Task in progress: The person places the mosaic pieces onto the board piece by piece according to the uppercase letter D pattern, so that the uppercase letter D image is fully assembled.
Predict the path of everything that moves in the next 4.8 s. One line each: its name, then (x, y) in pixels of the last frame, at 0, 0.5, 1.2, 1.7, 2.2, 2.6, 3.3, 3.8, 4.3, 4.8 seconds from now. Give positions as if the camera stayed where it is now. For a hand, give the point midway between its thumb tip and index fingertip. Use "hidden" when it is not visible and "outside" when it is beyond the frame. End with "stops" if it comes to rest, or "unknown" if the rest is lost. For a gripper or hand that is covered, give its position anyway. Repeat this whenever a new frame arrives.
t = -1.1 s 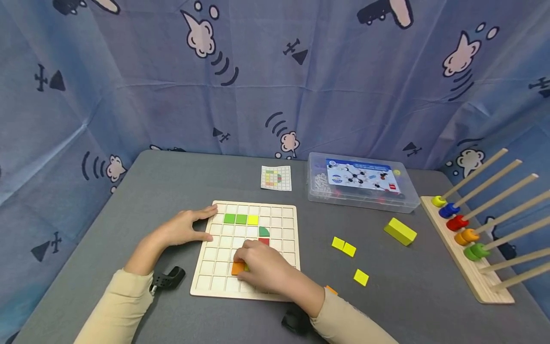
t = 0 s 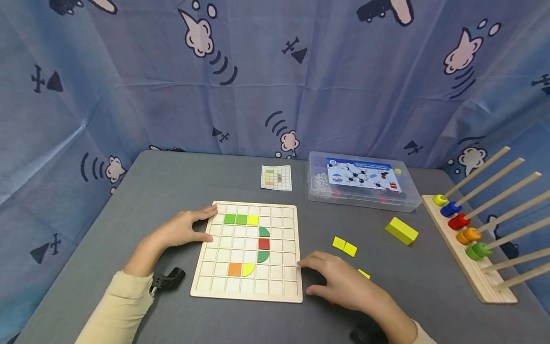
orange square tile: (331, 295) (331, 295) (308, 285) (247, 277) (224, 270) stops
yellow square tile: (339, 243) (339, 243) (339, 243) (339, 243) (339, 243) (339, 243) (339, 243) (339, 243) (338, 244) (326, 241)
right hand: (310, 278) (336, 295) (316, 287) (259, 278) (235, 268) (232, 268) (287, 247) (341, 238) (346, 244) (333, 241)

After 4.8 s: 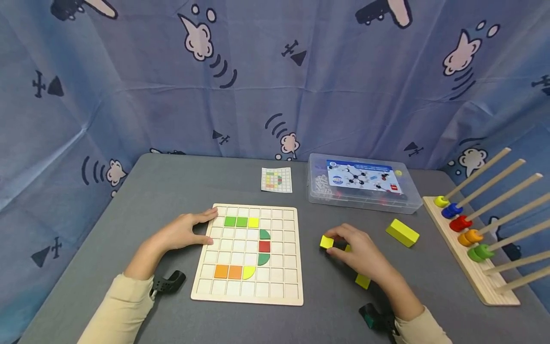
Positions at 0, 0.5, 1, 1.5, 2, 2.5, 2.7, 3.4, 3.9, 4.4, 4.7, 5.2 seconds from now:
yellow square tile: (327, 243) (274, 251) (227, 253) (224, 257) stops
yellow square tile: (348, 248) (348, 248) (348, 248) (348, 248) (348, 248) (348, 248) (348, 248) (351, 251) (349, 246) (315, 240) (277, 239) (237, 240)
right hand: (334, 244) (282, 252) (236, 254) (233, 257) (234, 259) (274, 247) (304, 245) (359, 251) (360, 248) (325, 241) (288, 239) (248, 241)

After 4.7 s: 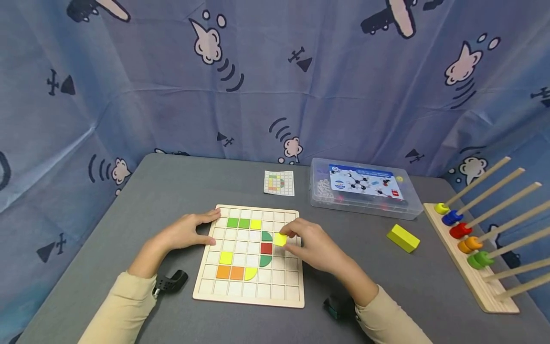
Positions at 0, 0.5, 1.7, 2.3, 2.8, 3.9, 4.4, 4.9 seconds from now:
yellow square tile: (280, 240) (240, 241) (228, 245) stops
yellow square tile: (364, 284) (364, 284) (364, 284) (364, 284) (364, 283) (325, 260) (268, 243) (236, 233)
right hand: (291, 240) (251, 241) (251, 241) (327, 254) (369, 280) (332, 263) (277, 244) (245, 235)

